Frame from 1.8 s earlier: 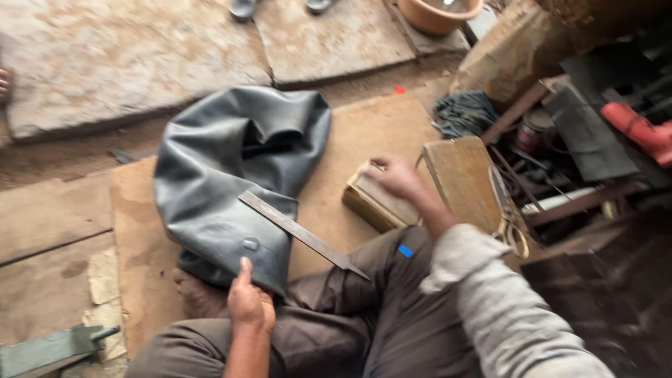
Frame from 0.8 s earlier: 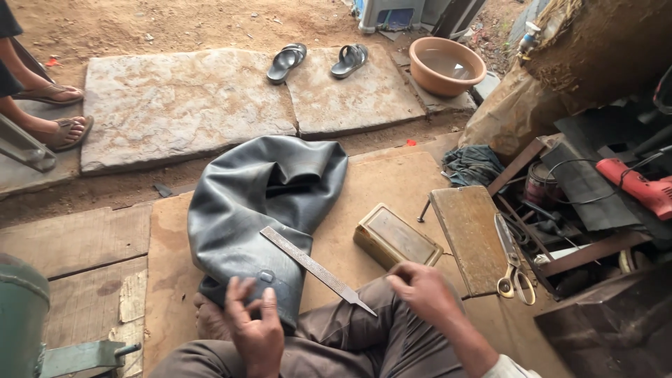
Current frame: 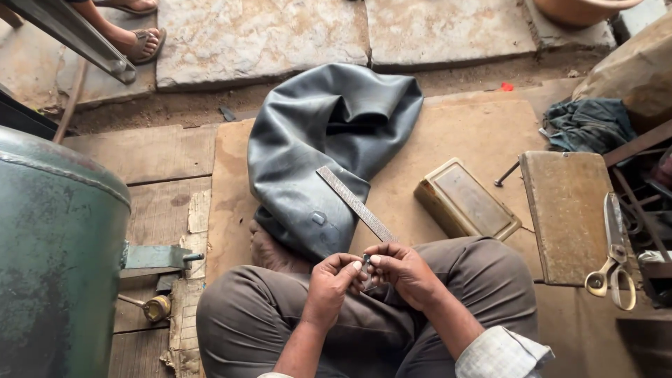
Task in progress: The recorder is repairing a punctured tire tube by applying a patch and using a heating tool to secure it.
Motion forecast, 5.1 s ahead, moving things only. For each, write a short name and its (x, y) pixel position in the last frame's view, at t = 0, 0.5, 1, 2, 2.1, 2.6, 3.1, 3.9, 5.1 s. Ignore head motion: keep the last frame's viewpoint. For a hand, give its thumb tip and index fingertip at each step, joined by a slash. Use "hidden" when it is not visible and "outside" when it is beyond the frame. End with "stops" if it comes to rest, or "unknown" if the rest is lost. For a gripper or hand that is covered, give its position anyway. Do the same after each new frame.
right hand: (377, 257)/(368, 253) (374, 257)/(366, 255) (373, 258)/(366, 255) (368, 261)/(362, 257) (368, 260)/(363, 255) (367, 261)/(360, 261) (363, 266)/(359, 266) (367, 256)/(366, 259) (369, 256)/(362, 254)

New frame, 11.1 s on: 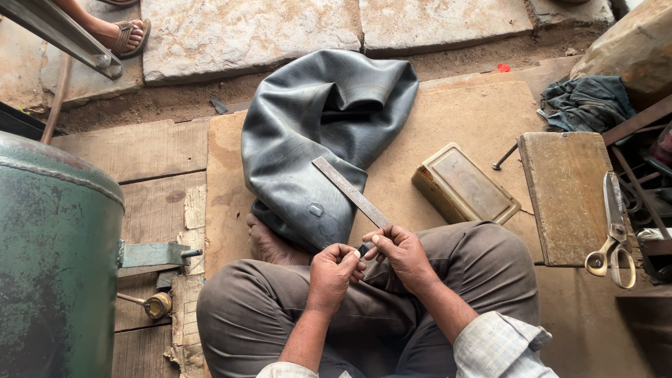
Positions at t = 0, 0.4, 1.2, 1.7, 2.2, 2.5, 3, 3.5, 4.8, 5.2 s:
small blue and black rubber patch: (363, 250) (362, 249) (362, 249) (361, 250) (353, 237) (349, 242) (349, 241) (353, 241) (368, 247) (366, 249)
tiny white scrap of patch backing: hidden hidden hidden (380, 234) (383, 243) (455, 164) (433, 149) (413, 134) stops
left hand: (357, 251)/(359, 255) (357, 250)/(359, 254) (357, 251)/(359, 254) (355, 252)/(358, 255) (346, 240)/(350, 245) (343, 243)/(347, 248) (343, 242)/(347, 248) (346, 243)/(351, 246) (348, 249)/(356, 248) (360, 254)/(363, 255)
right hand: (376, 237)/(371, 238) (376, 236)/(370, 238) (377, 235)/(371, 237) (381, 232)/(376, 235) (385, 238)/(378, 240) (453, 164)/(444, 146) (477, 172)/(472, 156) (374, 233)/(367, 233) (376, 249)/(371, 241) (373, 247)/(366, 241)

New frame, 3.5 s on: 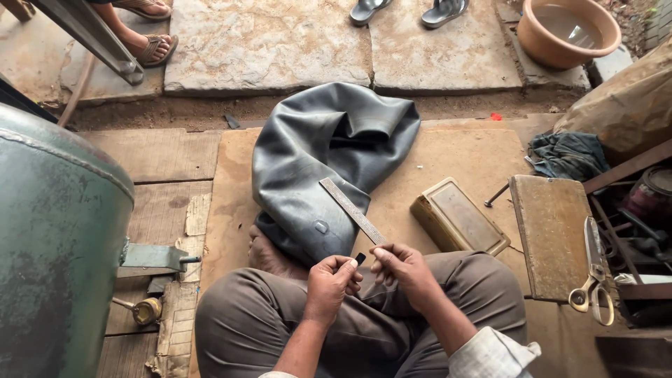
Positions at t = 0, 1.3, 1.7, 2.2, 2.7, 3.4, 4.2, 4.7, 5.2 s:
small blue and black rubber patch: (360, 258) (374, 265) (371, 267) stops
left hand: (354, 259)/(357, 263) (355, 265)/(362, 265) (366, 271)/(368, 273) stops
right hand: (380, 252)/(373, 252) (381, 268)/(377, 259) (378, 265)/(371, 259) stops

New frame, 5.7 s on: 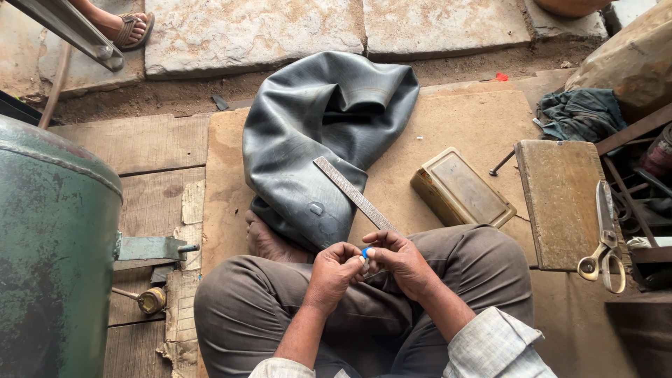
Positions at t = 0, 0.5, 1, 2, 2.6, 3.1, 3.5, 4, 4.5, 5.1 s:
small blue and black rubber patch: (365, 252) (358, 248) (359, 252) (362, 247) (364, 251) (367, 248) (369, 247) (371, 244) (356, 219) (346, 221)
black rubber inner tube: (316, 141) (316, 141) (316, 141) (316, 141) (316, 141) (316, 141) (316, 141) (316, 141) (313, 147) (310, 127)
left hand: (361, 257)/(363, 259) (357, 251)/(358, 252) (358, 255)/(359, 258) (355, 253)/(356, 254) (358, 255)/(359, 257) (356, 253)/(357, 253) (359, 255)/(360, 255) (306, 237)/(290, 226) (316, 217)/(321, 218) (305, 216)/(313, 211)
right hand: (372, 250)/(366, 240) (369, 251)/(364, 249) (365, 255)/(364, 253) (373, 249)/(372, 249) (369, 250)/(370, 248) (371, 248)/(371, 246) (372, 248)/(373, 246) (378, 246)/(377, 240) (364, 223)/(359, 218) (355, 220)/(351, 218)

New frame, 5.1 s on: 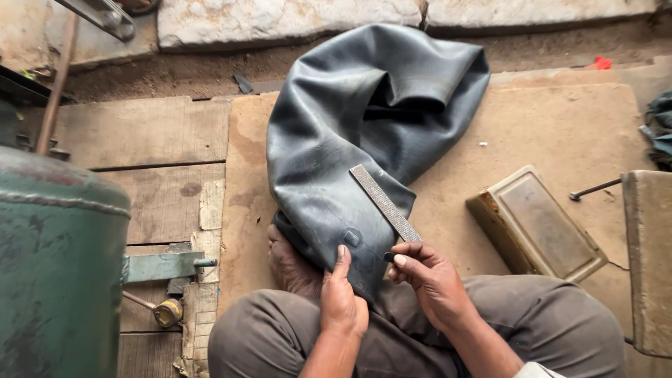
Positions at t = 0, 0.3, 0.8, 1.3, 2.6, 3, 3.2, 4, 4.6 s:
small blue and black rubber patch: (390, 256) (388, 256) (383, 256) (379, 261) (366, 266) stops
black rubber inner tube: (355, 144) (355, 131) (354, 135) (355, 145) (362, 167) stops
right hand: (402, 259)/(396, 252) (399, 257)/(393, 251) (395, 258)/(390, 253) (389, 261)/(386, 259) (376, 268)/(384, 252) (374, 267)/(381, 251) (374, 267)/(381, 252) (374, 266)/(382, 253) (390, 256)/(384, 248)

